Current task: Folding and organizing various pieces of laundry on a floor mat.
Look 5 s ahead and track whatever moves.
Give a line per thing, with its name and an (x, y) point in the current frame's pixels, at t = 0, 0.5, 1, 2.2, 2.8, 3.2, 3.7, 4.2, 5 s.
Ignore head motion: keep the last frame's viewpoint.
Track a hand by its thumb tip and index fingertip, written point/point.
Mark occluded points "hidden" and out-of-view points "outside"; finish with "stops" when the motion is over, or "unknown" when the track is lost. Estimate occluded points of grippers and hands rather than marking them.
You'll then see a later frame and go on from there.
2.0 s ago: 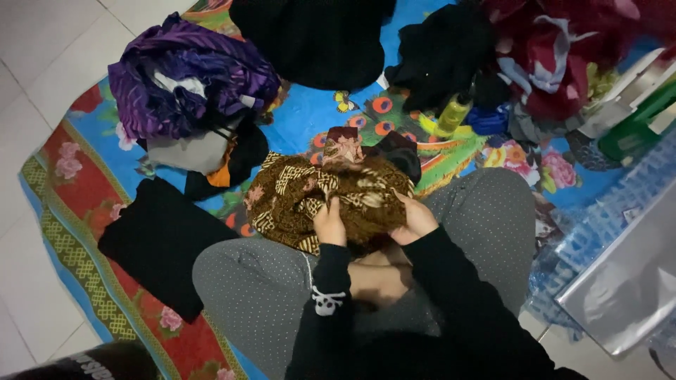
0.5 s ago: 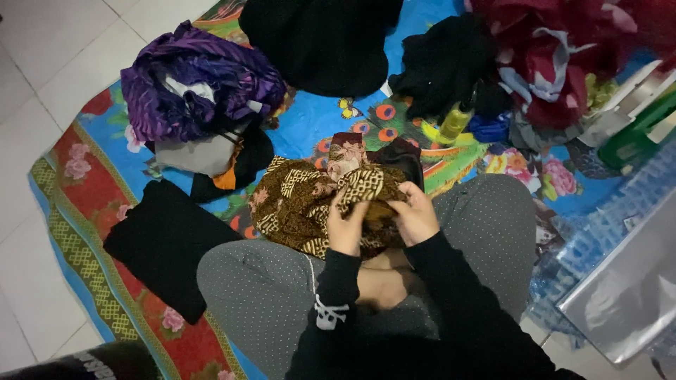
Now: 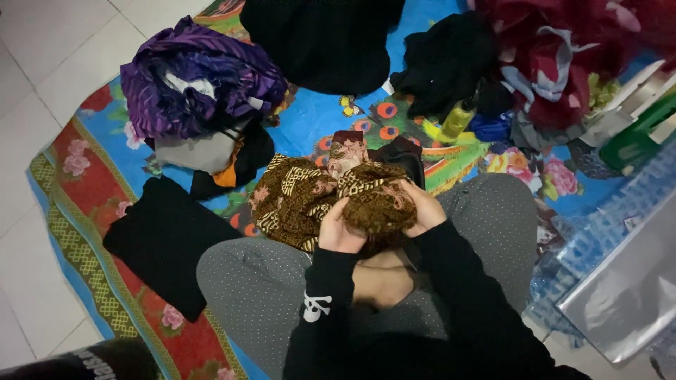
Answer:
left hand: (351, 189)/(360, 189) (335, 184)/(339, 182) (359, 192)/(360, 195) (318, 171)/(313, 166) (343, 183)/(338, 174) (322, 178)/(326, 180) (338, 187)/(351, 189) (356, 198)/(342, 186) (361, 196)/(328, 189)
right hand: (393, 174)/(393, 177) (378, 200)/(380, 184) (399, 182)/(393, 187) (413, 191)/(417, 160) (409, 157)/(400, 157) (398, 173)/(394, 165) (419, 169)/(409, 164) (410, 162)/(406, 177) (393, 169)/(400, 163)

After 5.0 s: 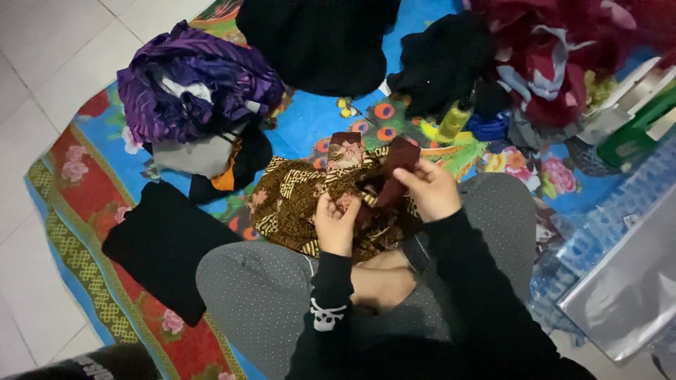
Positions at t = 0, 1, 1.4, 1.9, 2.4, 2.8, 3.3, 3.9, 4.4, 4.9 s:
brown batik patterned shirt: (334, 201) (334, 201) (335, 201) (334, 201) (335, 201) (334, 201) (334, 200) (346, 196) (351, 183) (352, 103)
left hand: (359, 198)/(326, 191) (370, 198)/(345, 194) (366, 202)/(349, 195) (370, 206)/(355, 198) (371, 206)/(359, 203) (376, 212)/(374, 210) (365, 202)/(367, 207) (346, 220)/(319, 191) (269, 153)/(275, 156) (271, 151)/(266, 145)
right hand: (391, 170)/(398, 164) (377, 204)/(378, 198) (383, 194)/(383, 189) (378, 199)/(376, 193) (379, 206)/(377, 198) (380, 206)/(382, 200) (373, 203)/(374, 202) (412, 150)/(426, 120) (398, 119)/(406, 119) (429, 96)/(434, 76)

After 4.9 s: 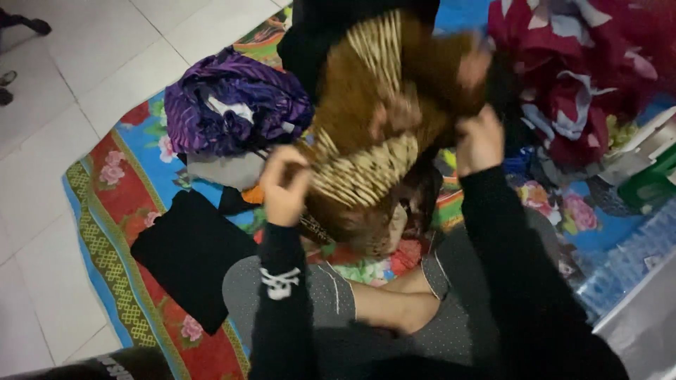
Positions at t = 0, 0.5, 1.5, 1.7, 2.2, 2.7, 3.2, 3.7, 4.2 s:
brown batik patterned shirt: (386, 132) (376, 198) (383, 206) (380, 207) (368, 107) (380, 159) (382, 168) (374, 176) (373, 179)
left hand: (310, 172)/(307, 166) (399, 258)/(388, 265) (348, 223)/(333, 243) (357, 225)/(321, 235) (330, 140)/(313, 145) (381, 194)/(369, 196) (358, 203)/(352, 203) (312, 228)/(302, 225) (338, 219)/(340, 223)
right hand: (457, 130)/(462, 111) (380, 197)/(394, 167) (429, 213)/(440, 201) (396, 220)/(425, 206) (400, 125)/(438, 95) (435, 212)/(434, 191) (444, 215)/(458, 212) (440, 212)/(446, 211) (406, 227)/(403, 221)

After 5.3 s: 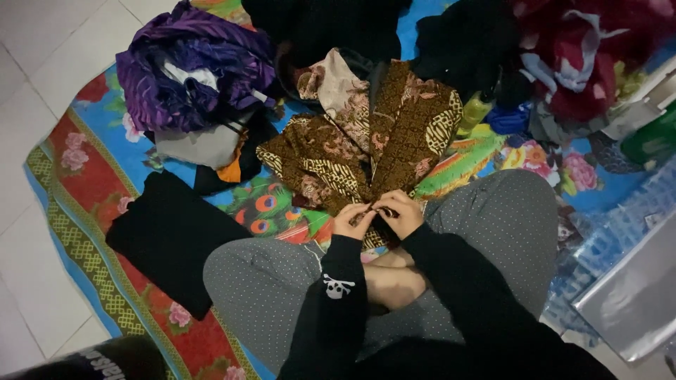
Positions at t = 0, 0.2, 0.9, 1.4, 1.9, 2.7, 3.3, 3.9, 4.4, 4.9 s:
left hand: (373, 210)/(368, 205) (375, 211)/(371, 206) (371, 209)/(372, 205) (372, 209)/(372, 206) (370, 209)/(369, 206) (374, 213)/(372, 209) (377, 211)/(372, 215) (370, 206)/(371, 204) (373, 209)/(376, 205) (367, 196)/(362, 193)
right hand: (380, 206)/(376, 204) (382, 208)/(375, 201) (381, 208)/(378, 205) (378, 209)/(373, 201) (378, 207)/(370, 200) (381, 207)/(378, 204) (382, 209)/(381, 207) (376, 208)/(375, 204) (379, 208)/(377, 206) (374, 226)/(373, 221)

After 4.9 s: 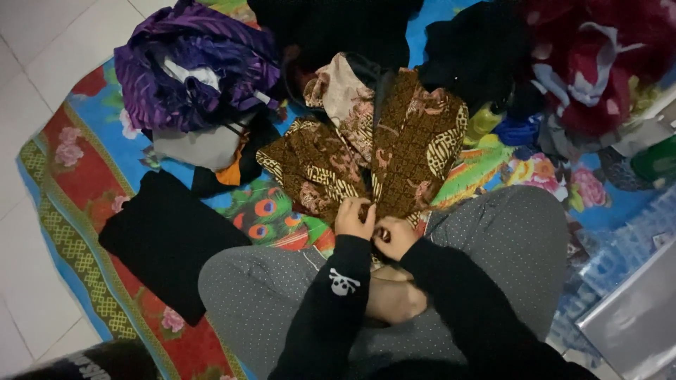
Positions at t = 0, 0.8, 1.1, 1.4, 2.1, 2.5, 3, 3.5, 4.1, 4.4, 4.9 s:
left hand: (371, 205)/(366, 202) (354, 189)/(352, 185) (352, 186)/(356, 188) (368, 202)/(359, 199) (343, 189)/(339, 188) (350, 186)/(352, 186) (370, 190)/(364, 189) (372, 188)/(366, 187) (372, 193)/(370, 188) (375, 195)/(372, 192) (371, 192)/(367, 194)
right hand: (378, 236)/(376, 230) (382, 184)/(388, 183) (380, 191)/(385, 188) (382, 206)/(376, 205) (398, 179)/(400, 177) (389, 173)/(390, 171) (375, 187)/(375, 184) (378, 187)/(377, 187) stops

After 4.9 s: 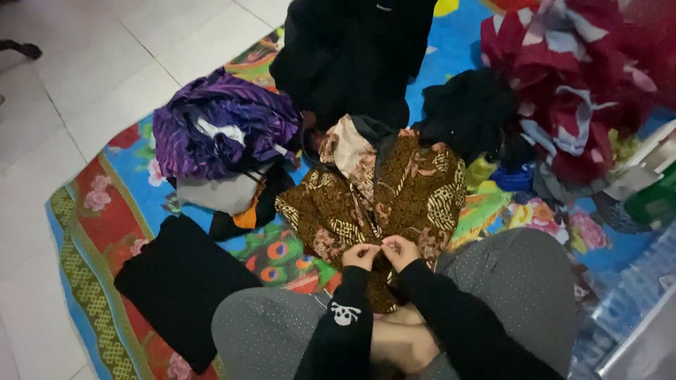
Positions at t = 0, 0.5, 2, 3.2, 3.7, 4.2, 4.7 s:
left hand: (376, 247)/(372, 248) (367, 247)/(366, 242) (371, 236)/(366, 236) (373, 238)/(370, 238) (376, 242)/(373, 240) (373, 239)/(374, 239) (370, 241)/(363, 243)
right hand: (383, 246)/(385, 244) (383, 265)/(379, 257) (395, 224)/(398, 227) (381, 232)/(378, 233) (381, 234)/(378, 236) (384, 231)/(383, 232) (378, 260)/(376, 248)

